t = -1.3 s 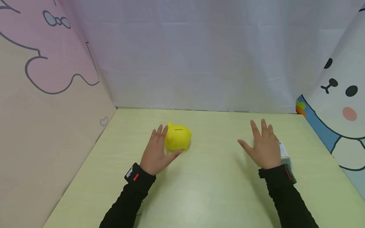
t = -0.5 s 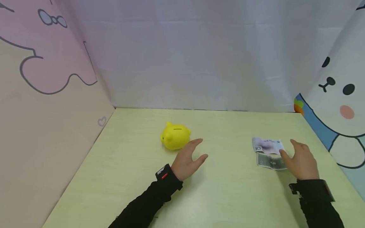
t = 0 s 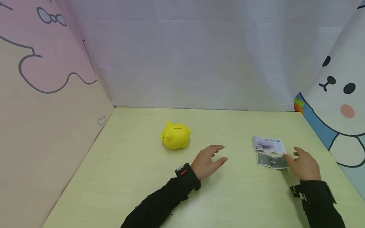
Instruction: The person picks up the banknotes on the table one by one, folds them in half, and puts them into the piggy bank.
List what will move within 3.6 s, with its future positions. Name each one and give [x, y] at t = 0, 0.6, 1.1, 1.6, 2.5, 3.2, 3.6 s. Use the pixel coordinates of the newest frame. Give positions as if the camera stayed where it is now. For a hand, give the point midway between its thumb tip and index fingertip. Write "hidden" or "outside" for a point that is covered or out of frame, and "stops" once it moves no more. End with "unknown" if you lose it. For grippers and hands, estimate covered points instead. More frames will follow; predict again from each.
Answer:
gray-green banknote: [273, 161] [274, 160] [272, 163] [264, 161] [248, 153] [234, 143] [226, 141]
left hand: [225, 153] [239, 156] [242, 158] [243, 158] [235, 153] [218, 142] [210, 139]
right hand: [290, 151] [287, 157] [283, 157] [274, 154] [259, 146] [245, 138] [238, 136]

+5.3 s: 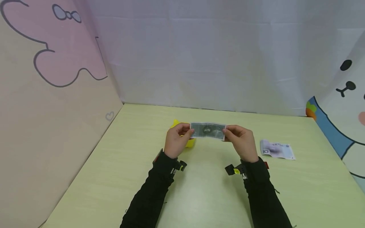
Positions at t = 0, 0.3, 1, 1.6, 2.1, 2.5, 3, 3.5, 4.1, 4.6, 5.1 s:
left hand: [193, 130] [195, 130] [201, 133] [206, 134] [209, 136] [209, 136] [210, 136] [210, 137] [205, 132] [203, 131] [205, 134]
right hand: [223, 130] [222, 130] [217, 131] [213, 131] [211, 132] [211, 133] [210, 132] [211, 133] stops

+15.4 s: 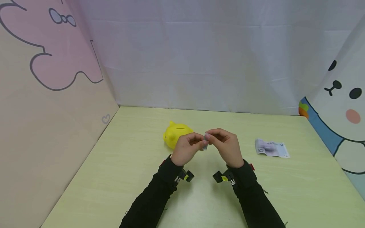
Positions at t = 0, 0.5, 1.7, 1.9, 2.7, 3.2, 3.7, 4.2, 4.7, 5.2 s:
gray-green banknote: [205, 141] [206, 142] [209, 139] [208, 137] [209, 136] [210, 136] [209, 136] [209, 135] [210, 134] [207, 135]
yellow piggy bank: [178, 136] [178, 136] [178, 136] [178, 136] [178, 136] [178, 136] [178, 136] [179, 136] [182, 138] [188, 143]
left hand: [207, 142] [208, 143] [208, 144] [207, 143] [205, 141] [194, 130] [177, 124] [175, 129] [178, 132] [185, 137]

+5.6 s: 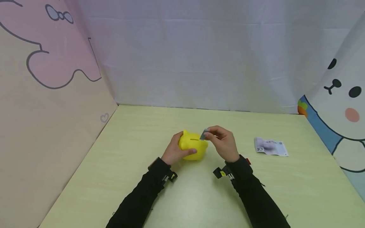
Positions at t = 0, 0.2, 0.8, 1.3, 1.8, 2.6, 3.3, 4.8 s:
gray-green banknote: [204, 135] [204, 136] [203, 138] [202, 139] [201, 140] [201, 143] stops
yellow piggy bank: [192, 146] [194, 148] [197, 150] [197, 150] [197, 151] stops
left hand: [190, 140] [192, 142] [194, 144] stops
right hand: [204, 133] [204, 135] [202, 137] [201, 138] [200, 140] [200, 144] [203, 142] [202, 148]

